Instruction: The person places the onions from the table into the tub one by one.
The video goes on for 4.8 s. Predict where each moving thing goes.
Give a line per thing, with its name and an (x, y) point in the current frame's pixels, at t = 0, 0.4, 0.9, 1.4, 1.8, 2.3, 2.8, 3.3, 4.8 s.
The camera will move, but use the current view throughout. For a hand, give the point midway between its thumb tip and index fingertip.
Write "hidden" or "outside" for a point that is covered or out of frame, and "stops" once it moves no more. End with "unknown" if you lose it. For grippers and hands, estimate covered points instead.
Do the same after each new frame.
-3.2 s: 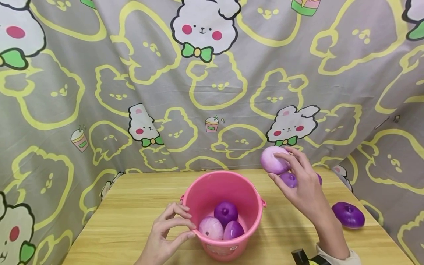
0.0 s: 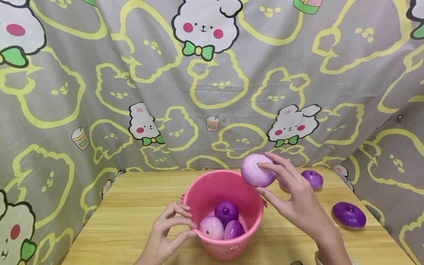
pale lilac onion: (258, 171) (254, 173) (247, 175) (240, 179) (233, 183) (229, 186) (224, 189) (222, 191) (234, 208)
right hand: (260, 182) (256, 183) (250, 185) (242, 188) (234, 193) (229, 195) (224, 197) (221, 199) (233, 194)

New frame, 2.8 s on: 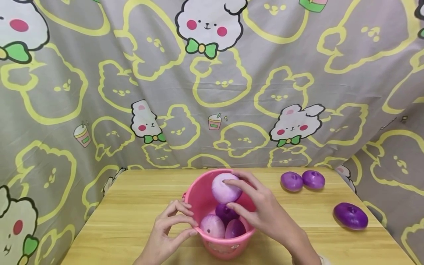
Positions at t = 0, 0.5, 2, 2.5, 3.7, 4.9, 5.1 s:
pale lilac onion: (227, 188) (224, 190) (236, 207) stops
right hand: (226, 196) (223, 198) (235, 193) (247, 200) (269, 205) (285, 218) (289, 218)

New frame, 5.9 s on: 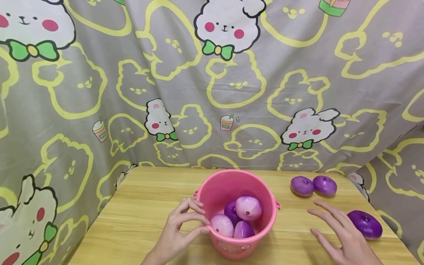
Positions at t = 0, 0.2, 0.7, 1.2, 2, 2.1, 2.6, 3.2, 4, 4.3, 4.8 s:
right hand: (310, 222) (313, 222) (327, 219) (338, 217) (358, 216) (360, 215) (364, 218) (362, 219) (360, 221) (363, 220) (364, 217)

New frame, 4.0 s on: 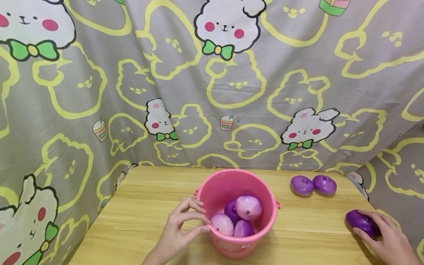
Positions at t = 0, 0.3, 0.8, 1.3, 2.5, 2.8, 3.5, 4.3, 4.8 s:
large dark purple onion: (363, 223) (365, 222) (367, 219) (369, 215) (371, 201) (370, 196) (366, 186) (360, 177) (356, 174)
right hand: (360, 220) (363, 219) (364, 216) (364, 213) (365, 200) (363, 194) (359, 187) (354, 180) (349, 178)

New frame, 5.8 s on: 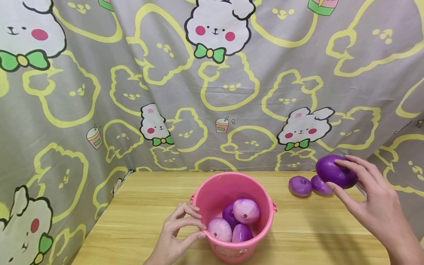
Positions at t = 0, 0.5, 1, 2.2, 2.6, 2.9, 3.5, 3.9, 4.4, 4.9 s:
large dark purple onion: (337, 172) (329, 170) (325, 171) (298, 178) (291, 180) (284, 182) (271, 186) (264, 189) (256, 196) (243, 204)
right hand: (336, 174) (329, 174) (325, 176) (297, 184) (288, 187) (283, 189) (271, 192) (264, 197) (256, 203) (242, 211)

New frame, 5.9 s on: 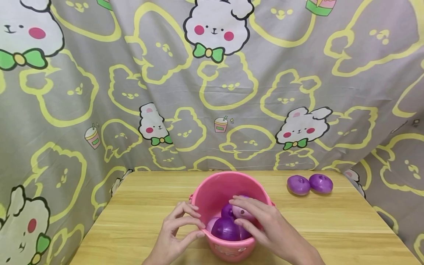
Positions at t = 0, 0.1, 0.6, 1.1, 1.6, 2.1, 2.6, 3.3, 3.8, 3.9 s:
right hand: (235, 215) (235, 214) (244, 208) (254, 199) (262, 192) (264, 187) (273, 181) (283, 175) (290, 174) (290, 174)

